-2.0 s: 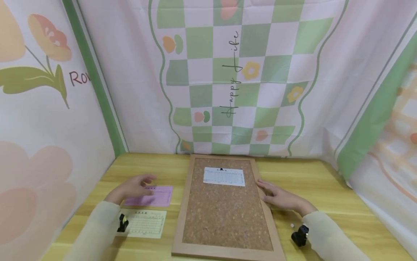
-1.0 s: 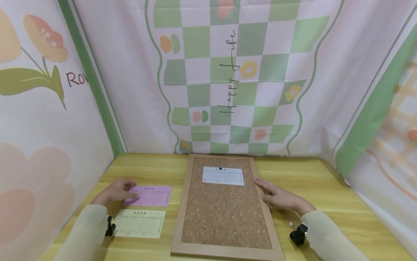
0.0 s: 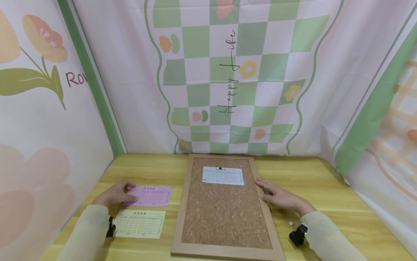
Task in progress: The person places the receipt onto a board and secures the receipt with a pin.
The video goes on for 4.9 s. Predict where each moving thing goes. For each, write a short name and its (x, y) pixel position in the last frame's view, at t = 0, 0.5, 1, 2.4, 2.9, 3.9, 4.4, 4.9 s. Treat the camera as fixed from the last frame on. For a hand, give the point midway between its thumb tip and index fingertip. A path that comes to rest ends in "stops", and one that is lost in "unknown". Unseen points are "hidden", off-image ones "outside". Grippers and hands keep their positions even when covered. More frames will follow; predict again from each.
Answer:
pink receipt: (148, 196) (148, 196) (148, 195) (148, 196) (150, 195) (153, 189) (155, 185) (159, 182)
left hand: (144, 193) (145, 194) (145, 193) (145, 195) (144, 192) (145, 184) (148, 179) (151, 176)

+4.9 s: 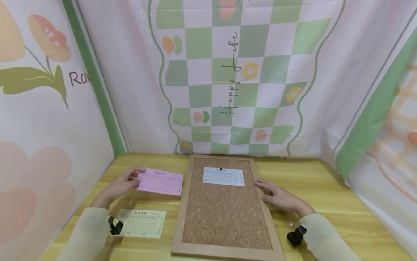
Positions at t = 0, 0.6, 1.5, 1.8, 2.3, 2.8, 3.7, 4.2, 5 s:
pink receipt: (160, 182) (168, 184) (186, 183) (193, 183) (203, 184) (207, 184) (215, 188) (221, 193) (224, 197)
left hand: (152, 176) (161, 177) (178, 176) (185, 176) (194, 176) (198, 177) (202, 184) (208, 191) (211, 195)
right hand: (266, 188) (265, 186) (252, 188) (246, 189) (237, 192) (237, 192) (246, 194) (253, 198) (256, 200)

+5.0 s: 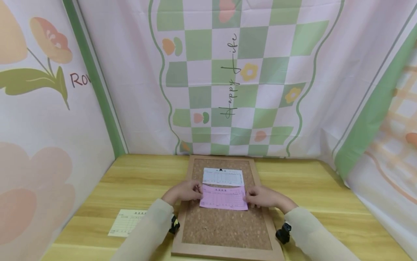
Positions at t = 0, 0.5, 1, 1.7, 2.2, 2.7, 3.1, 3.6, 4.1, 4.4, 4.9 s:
right hand: (255, 200) (255, 200) (256, 200) (255, 200) (256, 200) (256, 199) (261, 197) (270, 193) (280, 193) (286, 194) (292, 201)

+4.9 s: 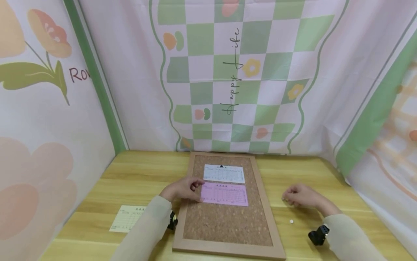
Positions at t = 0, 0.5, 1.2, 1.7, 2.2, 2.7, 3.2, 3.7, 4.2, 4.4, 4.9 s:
pale pink push pin: (283, 200) (283, 200) (283, 199) (281, 197) (279, 194) (270, 191) (255, 187) (242, 182) (232, 182) (228, 182) (224, 182)
right hand: (293, 198) (292, 200) (292, 199) (291, 196) (288, 193) (278, 190) (265, 187) (251, 183) (241, 181) (238, 181) (233, 182)

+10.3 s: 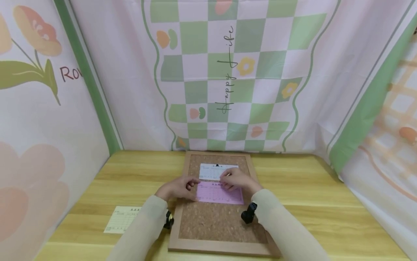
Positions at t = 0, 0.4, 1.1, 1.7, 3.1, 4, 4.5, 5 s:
left hand: (208, 191) (208, 191) (208, 191) (207, 190) (205, 189) (171, 192) (152, 197) (138, 203)
right hand: (229, 179) (235, 178) (250, 178) (263, 184) (265, 187) stops

